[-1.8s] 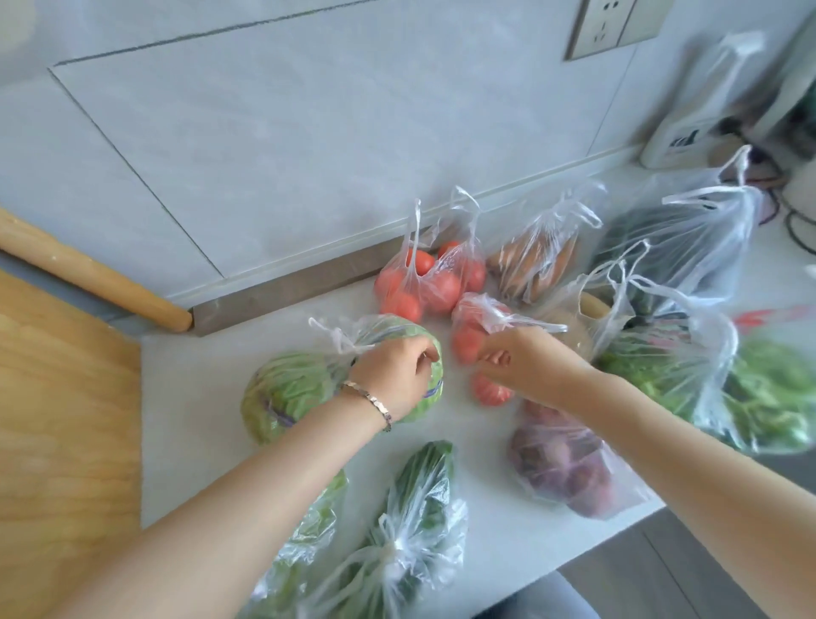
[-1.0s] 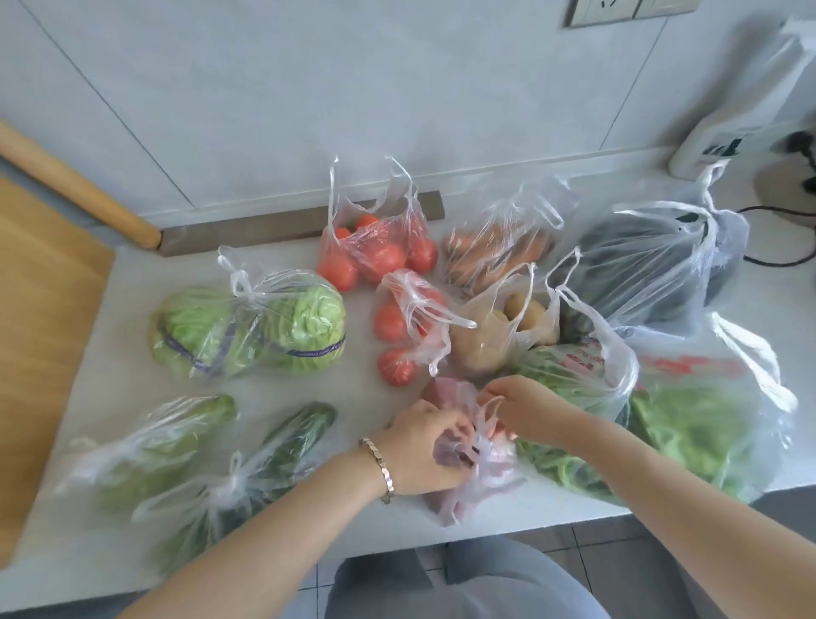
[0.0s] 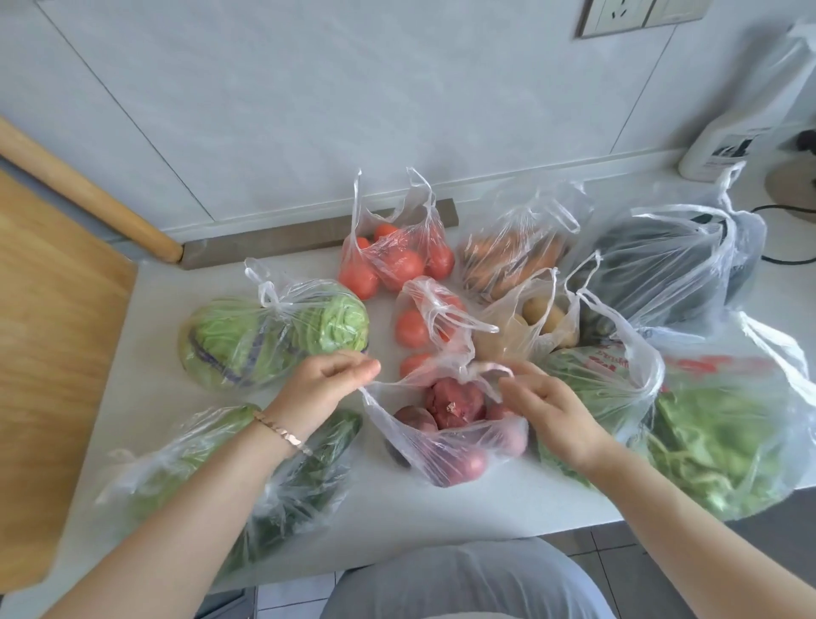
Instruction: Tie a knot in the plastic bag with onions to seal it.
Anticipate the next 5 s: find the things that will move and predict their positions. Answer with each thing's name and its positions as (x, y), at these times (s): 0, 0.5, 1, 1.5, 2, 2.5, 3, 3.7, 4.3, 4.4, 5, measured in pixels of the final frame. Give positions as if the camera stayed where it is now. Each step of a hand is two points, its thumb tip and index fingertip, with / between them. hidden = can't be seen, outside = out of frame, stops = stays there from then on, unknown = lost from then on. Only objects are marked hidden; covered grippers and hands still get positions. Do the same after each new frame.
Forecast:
plastic bag of red onions: (455, 431) (428, 420) (431, 442) (434, 460) (433, 453) (441, 444) (442, 437) (437, 450) stops
left hand: (379, 359)/(385, 378) (391, 373)/(393, 333) (429, 403)/(420, 376) (436, 414)/(434, 412) (429, 404)/(429, 404) (403, 401)/(396, 410) (367, 392)/(370, 392) (414, 383)/(423, 417) (433, 374)/(442, 396) (446, 384)/(450, 400) (429, 418)/(427, 415)
right hand: (492, 375)/(484, 416) (447, 342)/(444, 370) (429, 405)/(418, 386) (444, 396)/(435, 406) (444, 438)/(422, 432) (481, 393)/(468, 407) (506, 412)/(492, 412) (444, 411)/(429, 407) (422, 422)/(434, 441) (414, 428)/(436, 451) (439, 413)/(433, 426)

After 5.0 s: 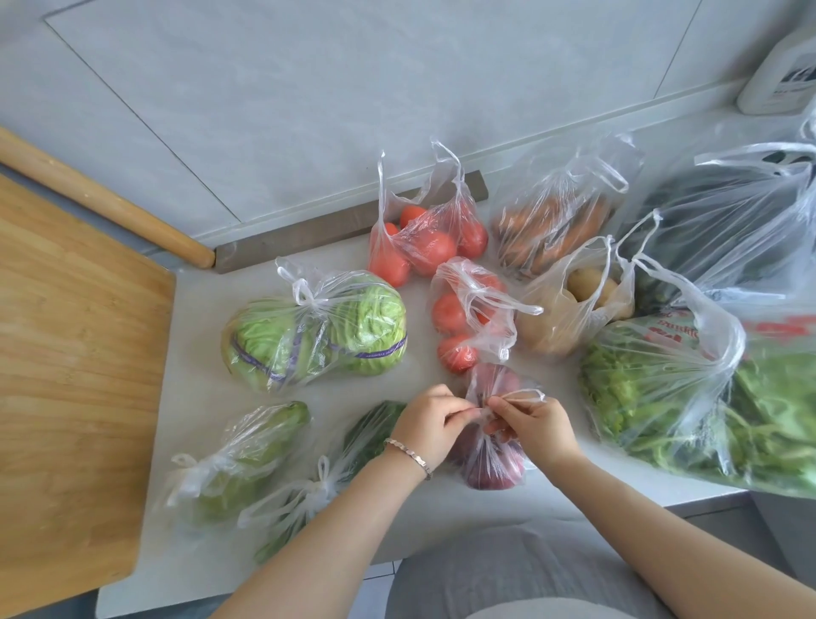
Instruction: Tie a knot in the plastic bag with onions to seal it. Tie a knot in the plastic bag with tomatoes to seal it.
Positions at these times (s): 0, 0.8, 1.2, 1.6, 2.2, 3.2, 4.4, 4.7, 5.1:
smaller plastic bag of tomatoes: (469, 315) (469, 315) (469, 315) (469, 315) (469, 315) (469, 315) (473, 309) (471, 309) (470, 298)
left hand: (479, 407)/(476, 403) (475, 394)/(477, 400) (497, 420)/(482, 401) (495, 424)/(484, 417) (486, 421)/(477, 412) (476, 418)/(469, 410) (456, 293)/(454, 318) (395, 269)/(407, 269) (367, 262)/(390, 271)
right hand: (489, 400)/(484, 415) (485, 393)/(481, 415) (485, 393)/(484, 413) (496, 398)/(488, 421) (486, 428)/(473, 410) (479, 426)/(479, 423) (525, 307)/(518, 298) (496, 200)/(502, 250) (489, 180)/(491, 208)

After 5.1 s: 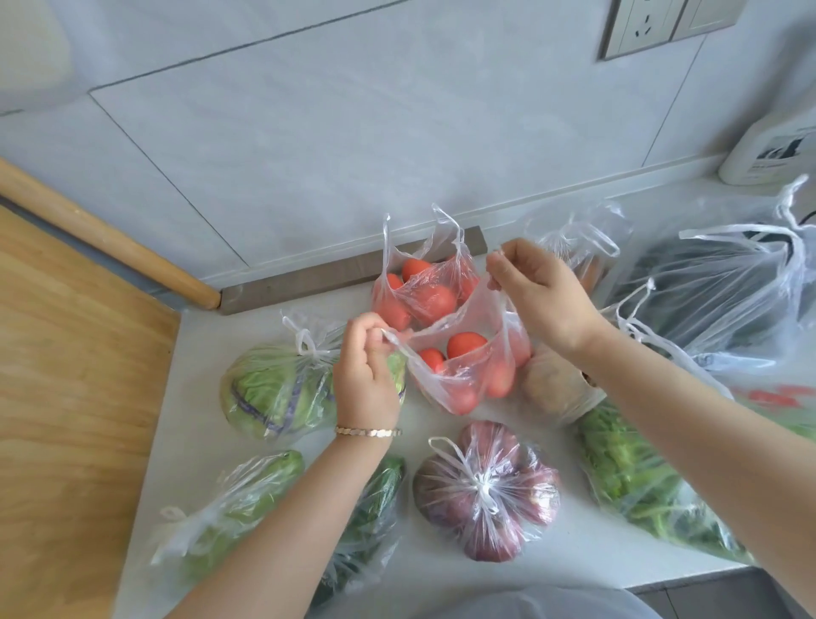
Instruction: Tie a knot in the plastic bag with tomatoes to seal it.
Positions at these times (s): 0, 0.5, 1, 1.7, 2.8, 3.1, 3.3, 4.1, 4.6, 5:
smaller plastic bag of tomatoes: (468, 361) (453, 370) (442, 357) (453, 356) (455, 377) (453, 374) (454, 374) (467, 377) (459, 382) (459, 385)
left hand: (370, 323)/(391, 333) (378, 314)/(393, 321) (410, 272)/(423, 275) (433, 312)/(434, 316) (417, 322)/(426, 340) (379, 316)/(384, 311) (417, 321)/(414, 339) (474, 343)/(473, 343) (447, 314)/(450, 319) (448, 278)/(444, 285)
right hand: (487, 253)/(488, 278) (472, 302)/(455, 296) (410, 326)/(413, 335) (439, 305)/(439, 312) (451, 329)/(445, 333) (491, 326)/(492, 332) (488, 331)/(496, 330) (463, 320)/(473, 310) (456, 347)/(446, 352) (454, 363)/(463, 369)

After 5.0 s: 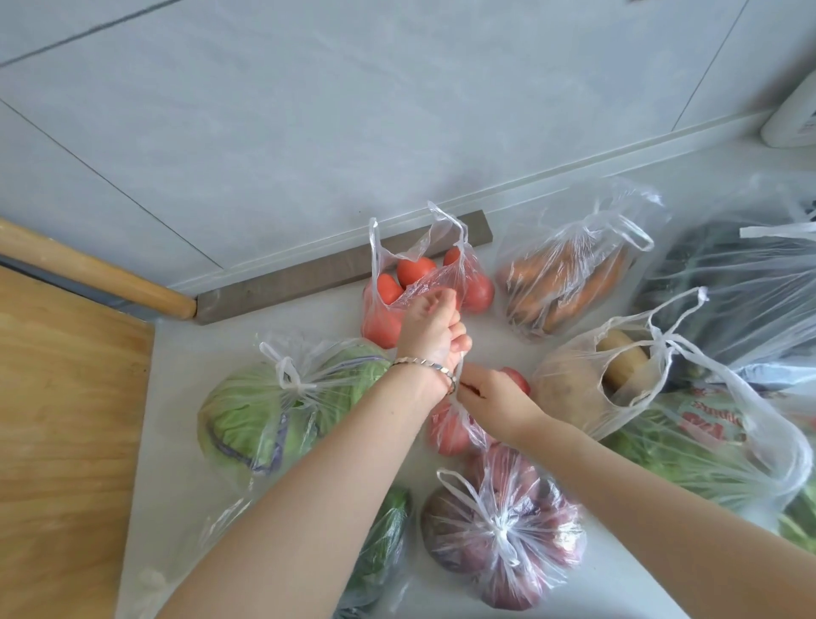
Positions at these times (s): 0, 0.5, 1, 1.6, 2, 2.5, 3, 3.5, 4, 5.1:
left hand: (451, 292)/(447, 304) (469, 373)/(465, 359) (477, 376)/(466, 372) (458, 378)/(457, 386) (459, 386)/(458, 389) (452, 386)/(442, 404) (461, 383)/(461, 388) (455, 387)/(462, 396) (433, 371)/(442, 378) (434, 283)/(433, 237)
right hand: (461, 387)/(472, 401) (463, 381)/(463, 396) (474, 372)/(471, 382) (462, 393)/(459, 370) (452, 396)/(450, 395) (461, 401)/(454, 393) (479, 404)/(469, 400) (470, 406)/(475, 409) (480, 415)/(480, 411) (407, 275)/(405, 268)

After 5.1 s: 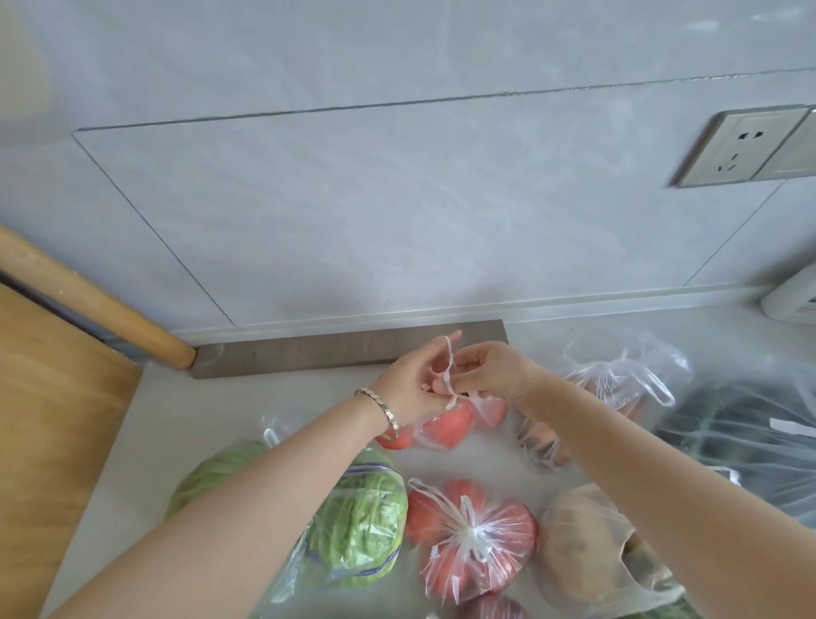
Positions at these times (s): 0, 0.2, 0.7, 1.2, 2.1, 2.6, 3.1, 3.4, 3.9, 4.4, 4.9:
larger plastic bag of tomatoes: (442, 415) (438, 408) (439, 398) (434, 397) (436, 404) (428, 410) (435, 403) stops
left hand: (460, 401)/(469, 357) (451, 374)/(450, 350) (375, 413)/(354, 423) (401, 328)/(412, 330) (434, 358)/(433, 366) (426, 316)/(444, 319) (435, 373)/(435, 365) (439, 371)/(432, 379) (442, 373)/(440, 374) (436, 371)/(432, 381) (434, 373)/(433, 379)
right hand: (437, 389)/(436, 382) (443, 361)/(474, 361) (487, 372)/(492, 366) (451, 324)/(442, 312) (430, 367)/(424, 367) (433, 372)/(443, 381) (437, 366)/(437, 371) (438, 365)/(437, 370) (439, 362)/(442, 365) (444, 377)/(433, 373) (443, 380)/(440, 375)

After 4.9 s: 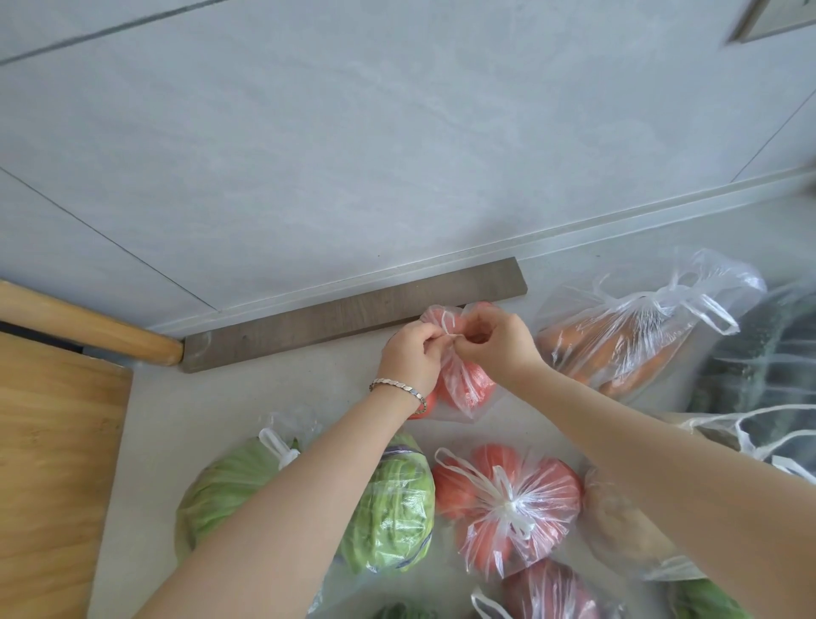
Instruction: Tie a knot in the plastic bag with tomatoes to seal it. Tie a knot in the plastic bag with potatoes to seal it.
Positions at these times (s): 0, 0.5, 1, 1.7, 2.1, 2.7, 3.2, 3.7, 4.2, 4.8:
plastic bag of potatoes: (637, 521) (637, 521) (637, 521) (637, 521) (688, 477) (685, 510) (680, 512) (630, 478) (654, 494) (645, 479)
left hand: (445, 334)/(445, 341) (447, 342)/(446, 344) (427, 346)/(431, 352) (551, 461)/(573, 482) outside/(767, 554) (720, 531)/(696, 453) (781, 539)/(780, 509) (648, 583)/(626, 587) (621, 450)/(659, 482) (684, 466)/(674, 469)
right hand: (457, 340)/(453, 337) (463, 346)/(445, 342) (477, 377)/(467, 373) (617, 432)/(594, 427) (808, 479)/outside (803, 514)/(762, 527) (753, 519)/(775, 541) (710, 436)/(752, 462) (748, 412)/(761, 432) (701, 421)/(709, 425)

